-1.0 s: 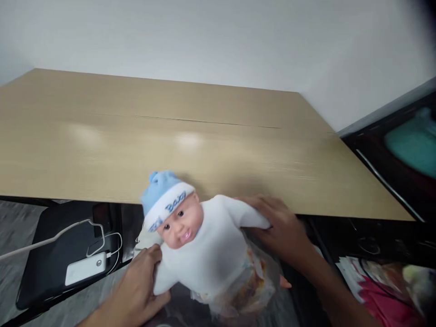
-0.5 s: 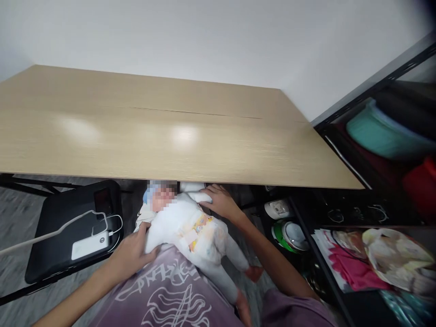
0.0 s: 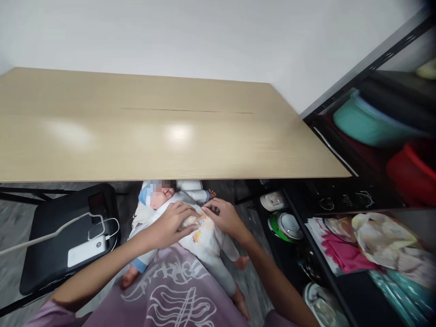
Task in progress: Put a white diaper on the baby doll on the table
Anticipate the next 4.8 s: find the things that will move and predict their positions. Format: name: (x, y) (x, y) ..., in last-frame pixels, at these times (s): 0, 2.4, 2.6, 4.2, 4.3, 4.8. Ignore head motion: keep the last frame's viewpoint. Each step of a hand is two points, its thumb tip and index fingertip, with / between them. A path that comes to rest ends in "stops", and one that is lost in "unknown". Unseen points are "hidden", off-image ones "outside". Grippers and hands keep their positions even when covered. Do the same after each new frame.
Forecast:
baby doll in white outfit: (191, 223) (171, 221) stops
white diaper with orange print: (205, 236) (207, 201) (202, 204) hidden (206, 215) (206, 215)
left hand: (197, 228)/(201, 218) (205, 250)/(212, 232) (203, 254)/(212, 236) (207, 256)/(214, 235) (207, 256)/(214, 235) (201, 256)/(207, 237)
right hand: (203, 209)/(202, 213) (206, 208)/(208, 204) (196, 206)/(206, 192) unknown

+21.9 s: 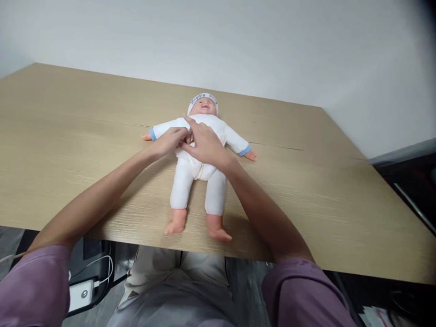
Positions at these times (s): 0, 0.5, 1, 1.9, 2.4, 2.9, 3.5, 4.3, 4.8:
white diaper with orange print: (200, 163) (199, 162) (199, 157) (203, 150) (203, 151) stops
left hand: (194, 131)/(186, 142) (192, 133)/(185, 131) (190, 147)/(189, 145) (199, 172)/(187, 173) (197, 172)/(187, 171) (195, 171)/(180, 156) (197, 168)/(190, 168) (193, 162)/(187, 163) (179, 137)/(170, 130)
right hand: (180, 143)/(179, 118) (188, 135)/(182, 119) (203, 131)/(197, 115) (204, 176)/(208, 179) (203, 180)/(207, 175) (211, 173)/(220, 169) (205, 176)/(209, 177) (211, 177)/(213, 172) (229, 146)/(236, 134)

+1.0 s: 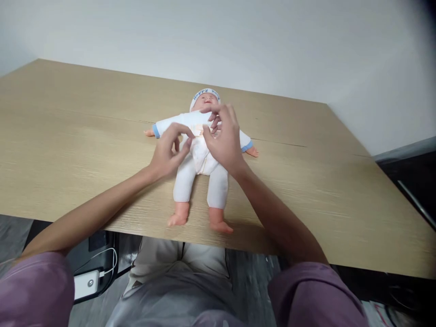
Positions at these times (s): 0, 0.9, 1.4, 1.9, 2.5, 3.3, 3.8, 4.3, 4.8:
baby doll in white outfit: (202, 134) (202, 134) (202, 134) (202, 134) (202, 134) (202, 134) (204, 128) (205, 129) (251, 197)
white diaper with orange print: (201, 152) (205, 145) (205, 147) (204, 150) (204, 150) (204, 149) (204, 150) (204, 150) (270, 233)
left hand: (193, 141)/(192, 140) (201, 166)/(190, 168) (199, 166)/(189, 166) (197, 166)/(183, 151) (199, 163)/(193, 163) (196, 156)/(189, 158) (181, 132)/(173, 126) (183, 129)/(172, 125) (197, 201)/(178, 186)
right hand: (205, 126)/(199, 110) (206, 170)/(210, 174) (205, 175)/(209, 170) (213, 168)/(222, 164) (207, 171)/(211, 172) (213, 172)/(215, 167) (231, 141)/(238, 129) (228, 135)/(232, 136) (267, 167)/(262, 155)

